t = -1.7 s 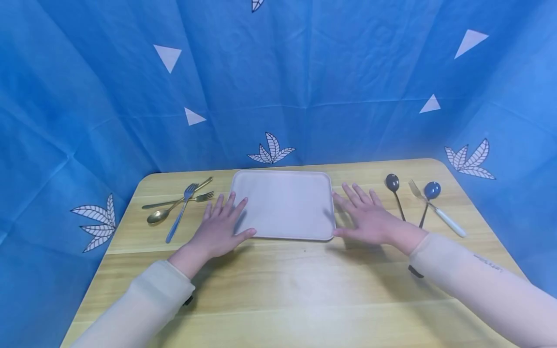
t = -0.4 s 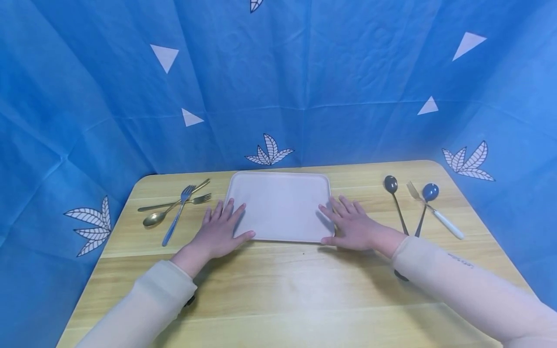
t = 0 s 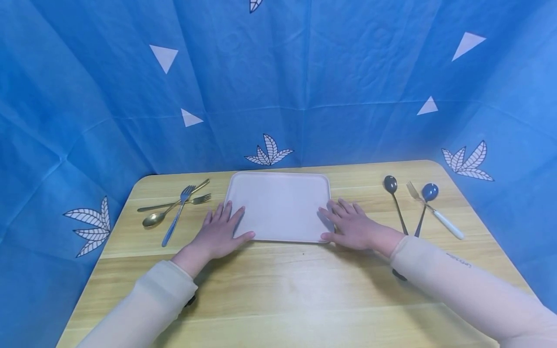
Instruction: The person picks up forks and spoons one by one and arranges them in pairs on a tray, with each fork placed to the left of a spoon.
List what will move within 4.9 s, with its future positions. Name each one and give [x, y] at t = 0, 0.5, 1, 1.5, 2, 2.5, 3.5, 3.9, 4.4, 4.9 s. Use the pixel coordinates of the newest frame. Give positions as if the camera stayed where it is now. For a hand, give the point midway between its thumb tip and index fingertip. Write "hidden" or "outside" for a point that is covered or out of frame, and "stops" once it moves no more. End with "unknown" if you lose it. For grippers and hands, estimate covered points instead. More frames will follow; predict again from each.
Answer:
left hand: [244, 220] [242, 217] [233, 210] [225, 206] [220, 207] [218, 208] [217, 211] [218, 211] [217, 213] [219, 215]
right hand: [318, 222] [318, 217] [321, 214] [323, 209] [322, 202] [328, 208] stops

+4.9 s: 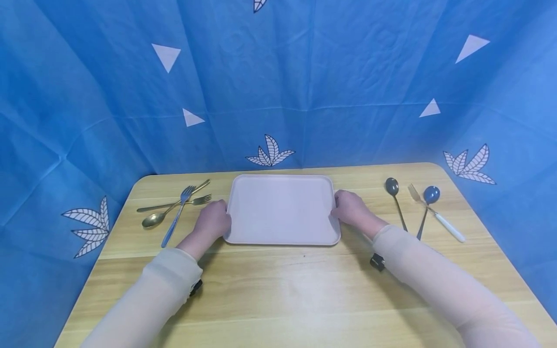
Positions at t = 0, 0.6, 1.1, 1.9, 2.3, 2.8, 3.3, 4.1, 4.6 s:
white rectangular tray: [283, 210] [286, 211] [289, 213] [294, 215] [295, 216] [296, 220] stops
left hand: [220, 216] [224, 219] [227, 223] [231, 228] [231, 229] stops
right hand: [333, 209] [337, 210] [340, 211] [346, 211] [346, 211] [347, 214] stops

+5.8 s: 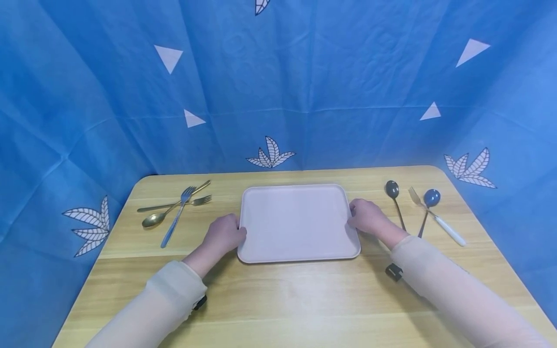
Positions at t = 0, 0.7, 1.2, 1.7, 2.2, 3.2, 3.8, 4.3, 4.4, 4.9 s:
left hand: [234, 233] [214, 218] [197, 214] [177, 214] [172, 214] stops

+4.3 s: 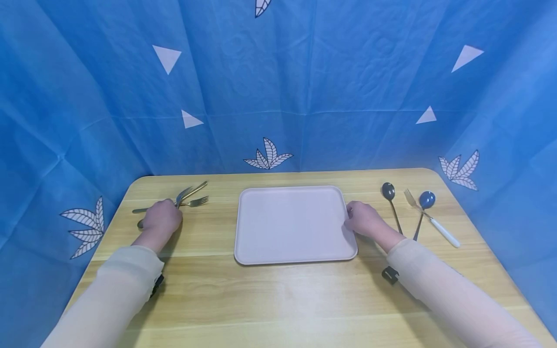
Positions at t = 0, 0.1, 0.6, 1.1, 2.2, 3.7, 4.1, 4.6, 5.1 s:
silver fork: [174, 214] [173, 214] [171, 211] [171, 212] [172, 213] [180, 212] [184, 212] [191, 214] [199, 214]
left hand: [167, 214] [167, 213] [165, 212] [167, 214] [166, 216] [173, 214] [178, 214] [184, 215] [193, 215]

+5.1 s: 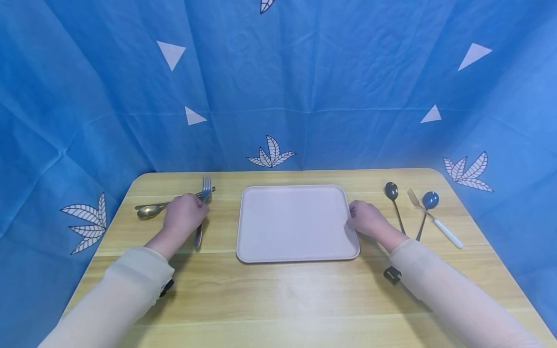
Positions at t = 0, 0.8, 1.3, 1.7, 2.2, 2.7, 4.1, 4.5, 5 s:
silver fork: [203, 212] [215, 212] [224, 214] [229, 214] [235, 214] [242, 214] [248, 219] stops
left hand: [196, 213] [207, 212] [216, 213] [222, 212] [228, 211] [237, 213] [242, 221] stops

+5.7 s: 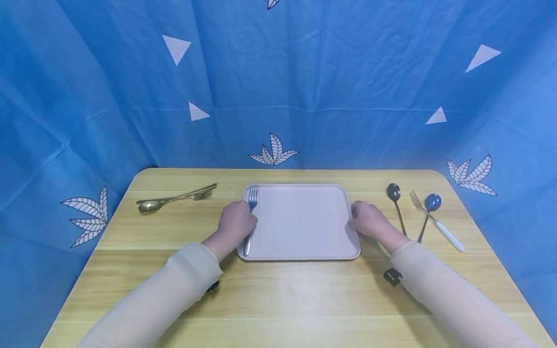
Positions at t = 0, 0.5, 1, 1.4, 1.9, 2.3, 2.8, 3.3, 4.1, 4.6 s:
left hand: [245, 222] [246, 221] [245, 221] [245, 220] [245, 220] [245, 219] [245, 219] [245, 219] [244, 220] [236, 211]

